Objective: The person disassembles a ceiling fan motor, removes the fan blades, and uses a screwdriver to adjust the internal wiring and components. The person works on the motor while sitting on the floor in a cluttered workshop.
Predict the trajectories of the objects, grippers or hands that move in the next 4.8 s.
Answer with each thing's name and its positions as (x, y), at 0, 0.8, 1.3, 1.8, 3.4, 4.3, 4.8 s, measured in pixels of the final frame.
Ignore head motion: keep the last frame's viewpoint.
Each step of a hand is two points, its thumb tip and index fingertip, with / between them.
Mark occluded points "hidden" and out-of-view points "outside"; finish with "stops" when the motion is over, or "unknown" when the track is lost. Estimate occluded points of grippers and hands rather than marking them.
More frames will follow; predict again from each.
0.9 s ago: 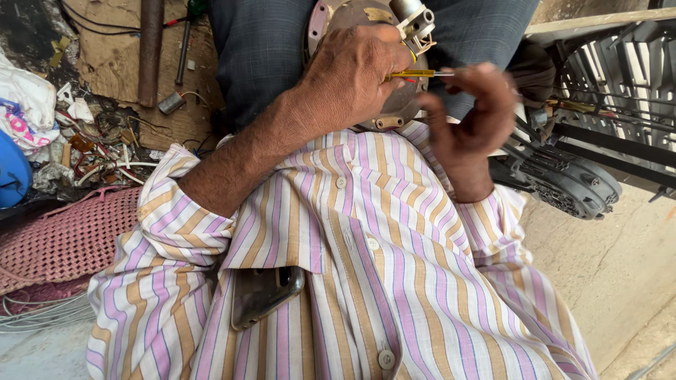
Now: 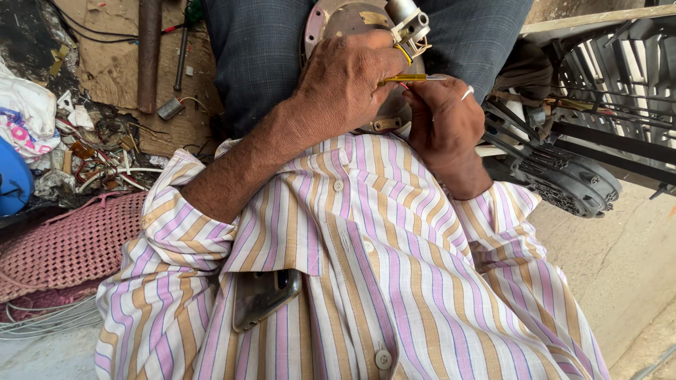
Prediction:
yellow screwdriver: (410, 77) (376, 48) (379, 45) (369, 37) hidden (342, 48) (296, 82)
round brown fan motor: (365, 61) (367, 66) (373, 73) (363, 77) (375, 72) stops
left hand: (396, 85)/(393, 73) (384, 69)/(369, 59) (384, 63)/(372, 48) (391, 59)/(377, 44) unknown
right hand: (407, 86)/(421, 78) (384, 73)/(423, 50) (398, 75)/(456, 45) (383, 74)/(431, 50) (405, 61)/(442, 51) (404, 54)/(442, 38) (401, 54)/(440, 37)

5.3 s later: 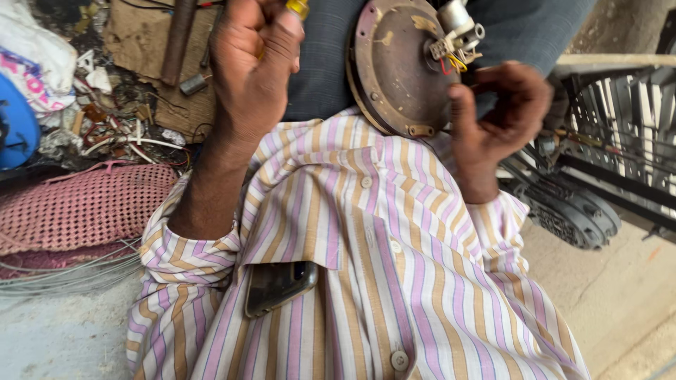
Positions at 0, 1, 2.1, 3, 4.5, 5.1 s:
yellow screwdriver: (298, 7) (215, 103) (227, 130) stops
round brown fan motor: (407, 68) (422, 75) (462, 73) (427, 84) (397, 70) (400, 71)
left hand: (286, 21)/(291, 19) (207, 115)/(199, 105) (268, 112)/(266, 96) (254, 104)/(254, 110) (341, 69)/(338, 57) (214, 67)/(205, 51)
right hand: (453, 85)/(511, 59) (453, 60)/(462, 36) (480, 79)/(492, 57) (444, 79)/(448, 54) (405, 71)/(405, 43) (413, 70)/(415, 42)

